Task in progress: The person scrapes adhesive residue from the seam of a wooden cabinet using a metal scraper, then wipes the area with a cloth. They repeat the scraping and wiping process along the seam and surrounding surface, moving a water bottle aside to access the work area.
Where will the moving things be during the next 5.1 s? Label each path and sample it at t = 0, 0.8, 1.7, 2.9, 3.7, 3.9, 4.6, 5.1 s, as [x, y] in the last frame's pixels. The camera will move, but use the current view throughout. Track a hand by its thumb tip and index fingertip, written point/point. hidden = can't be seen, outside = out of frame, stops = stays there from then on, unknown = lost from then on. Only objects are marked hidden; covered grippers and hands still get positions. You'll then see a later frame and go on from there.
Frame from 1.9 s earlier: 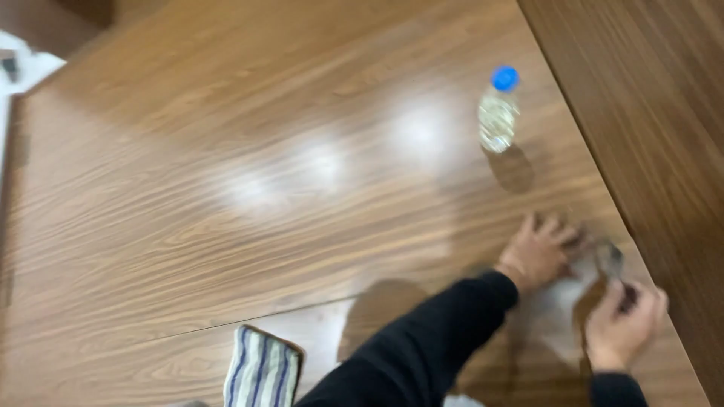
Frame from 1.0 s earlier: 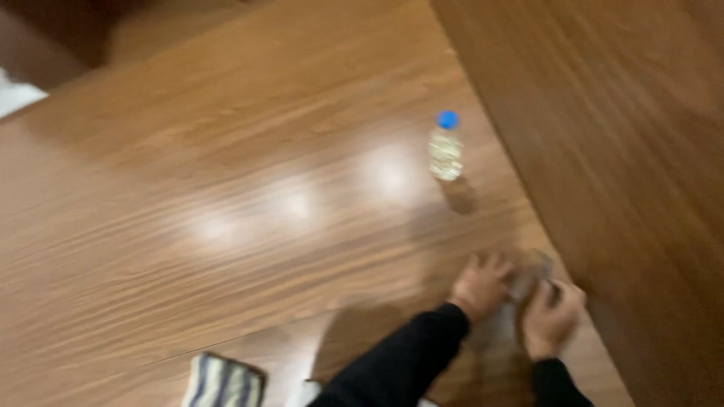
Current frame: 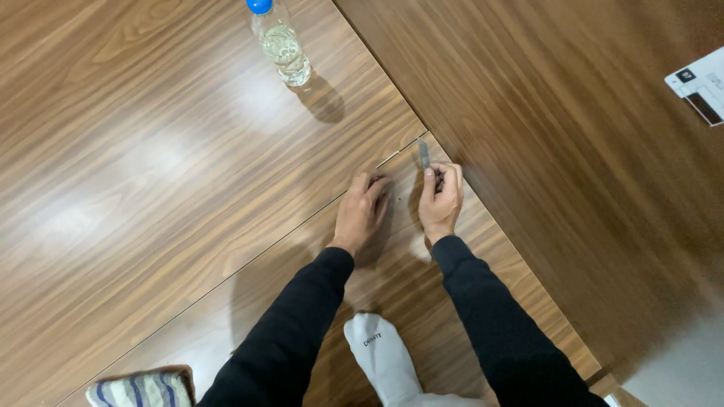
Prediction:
thin metal scraper blade: [424, 158] [422, 157] [421, 157] [435, 266] [377, 200] [401, 164] [393, 139] [391, 130]
left hand: [388, 196]/[390, 180] [387, 198]/[388, 192] [395, 191]/[399, 183] [391, 193]/[384, 156] [263, 239]/[258, 227] [254, 256]/[256, 204] [279, 201]/[271, 165] [290, 176]/[277, 145]
right hand: [430, 167]/[431, 167] [428, 168]/[430, 168] [430, 170]/[432, 168] [464, 276]/[461, 271] [414, 197]/[417, 192] [425, 166]/[429, 162] [424, 153]/[426, 149] [421, 147]/[423, 140]

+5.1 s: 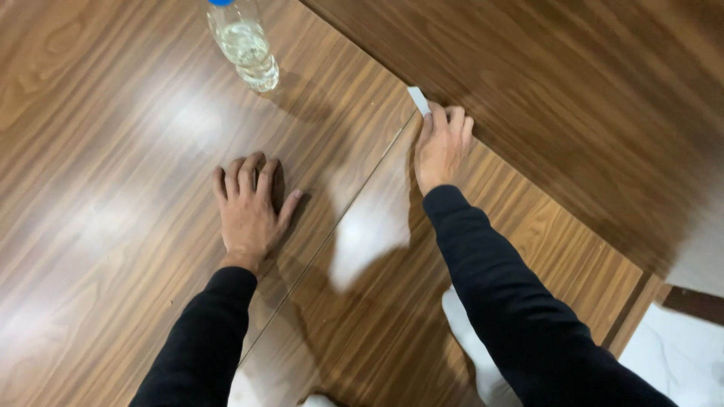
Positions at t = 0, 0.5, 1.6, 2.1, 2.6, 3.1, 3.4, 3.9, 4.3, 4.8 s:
thin metal scraper blade: [421, 103] [422, 103] [394, 254] stops
clear plastic bottle with blue cap: [243, 44] [243, 44] [236, 78] [228, 305] [277, 243] [294, 297] [339, 288] [356, 311] [360, 307] [364, 303]
striped gray and blue cloth: outside outside outside outside outside [207, 366] [235, 337] [264, 354] [263, 363] [254, 376]
left hand: [301, 191]/[274, 161] [299, 188]/[272, 160] [260, 100]/[213, 67] outside/[155, 361] outside [186, 328]/[202, 309] [219, 299]/[244, 284] [242, 307]/[275, 302] [226, 316]/[275, 303] [189, 336]/[255, 297]
right hand: [430, 115]/[429, 108] [430, 114]/[429, 107] [366, 202]/[357, 192] [228, 362]/[213, 311] [269, 301]/[267, 237] [297, 352]/[279, 282] [347, 346]/[337, 280] [371, 369]/[370, 300] [373, 353]/[373, 291] [380, 348]/[386, 301]

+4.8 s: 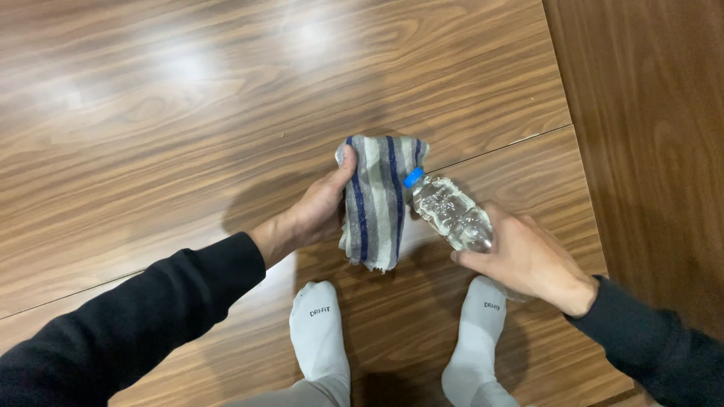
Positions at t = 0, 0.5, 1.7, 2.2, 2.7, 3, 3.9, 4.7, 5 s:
clear plastic bottle with blue cap: [459, 222] [433, 150] outside stops
striped gray and blue cloth: [378, 200] [363, 184] [442, 182] [565, 141] [563, 154] [551, 156] [564, 148] [540, 146] [508, 161]
left hand: [361, 136]/[376, 162] [326, 120]/[368, 142] [453, 96]/[450, 117] [372, 134]/[367, 99] [371, 145]/[368, 105] stops
right hand: [459, 256]/[475, 233] [410, 177]/[436, 131] [493, 153]/[459, 152] [547, 169]/[569, 126] [517, 173]/[558, 131] [506, 172]/[538, 133] [532, 159]/[561, 127] [527, 163]/[547, 124] [500, 178]/[516, 136]

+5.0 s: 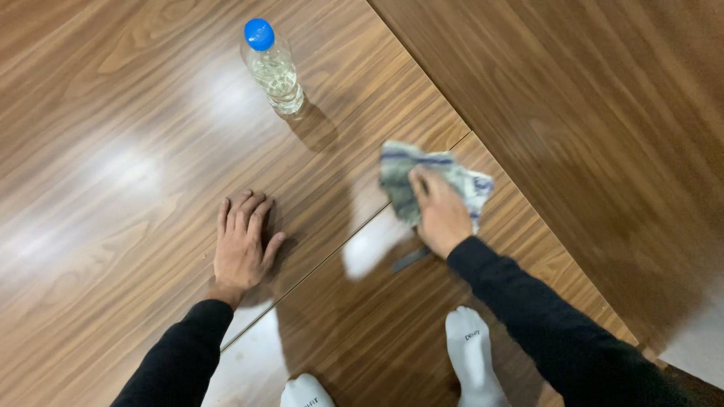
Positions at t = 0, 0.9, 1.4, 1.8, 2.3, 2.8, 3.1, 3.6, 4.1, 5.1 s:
striped gray and blue cloth: [431, 184] [472, 158] [408, 220] [419, 208] [406, 218] [413, 204] [473, 139] [437, 164] [350, 254] [416, 199]
left hand: [289, 234]/[271, 200] [286, 233]/[270, 199] [285, 232]/[269, 198] [286, 231]/[269, 198] [287, 232]/[269, 198] [283, 231]/[267, 196] [270, 251]/[254, 212] [215, 242]/[193, 212] [197, 246]/[179, 211] [210, 256]/[193, 227]
right hand: [428, 207]/[424, 166] [439, 192]/[447, 151] [404, 245]/[391, 207] [406, 234]/[401, 193] [399, 243]/[395, 200] [393, 239]/[393, 197] [448, 177]/[458, 135] [417, 193]/[412, 155] [350, 278]/[337, 234] [378, 220]/[398, 187]

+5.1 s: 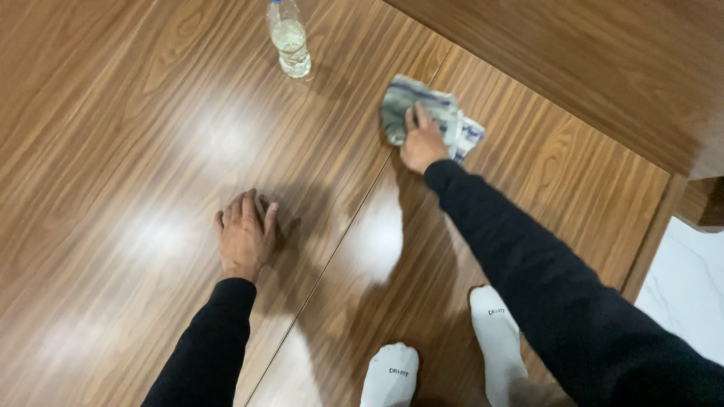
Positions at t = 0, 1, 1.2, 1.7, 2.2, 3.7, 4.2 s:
striped gray and blue cloth: [428, 116] [407, 158] [390, 197] [416, 150] [422, 142] [340, 283] [373, 215]
left hand: [277, 208]/[253, 195] [256, 231]/[232, 201] [262, 245]/[231, 208] [263, 242]/[235, 204] [261, 242]/[233, 205] [259, 250]/[233, 208] [258, 247]/[232, 206]
right hand: [402, 147]/[409, 113] [394, 184]/[387, 160] [370, 216]/[368, 197] [394, 184]/[392, 159] [398, 176]/[396, 149] [348, 300]/[326, 283] [358, 245]/[353, 216]

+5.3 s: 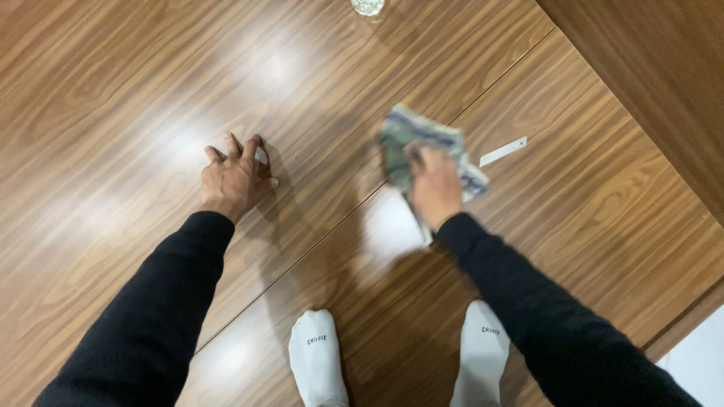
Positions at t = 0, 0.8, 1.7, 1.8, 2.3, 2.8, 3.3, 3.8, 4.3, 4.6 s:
thin metal scraper blade: [503, 151] [503, 151] [503, 151] [503, 151] [495, 159] [507, 171] [503, 173] [352, 195] [332, 214] [335, 221]
striped gray and blue cloth: [428, 156] [390, 199] [347, 293] [380, 289] [410, 306] stops
right hand: [408, 185]/[404, 158] [364, 230]/[362, 203] [352, 313]/[334, 293] [373, 314]/[364, 289] [493, 165]/[489, 148] [505, 169]/[512, 163] [510, 180]/[514, 174] [366, 199]/[368, 193] [334, 214]/[337, 208] [335, 219]/[337, 215]

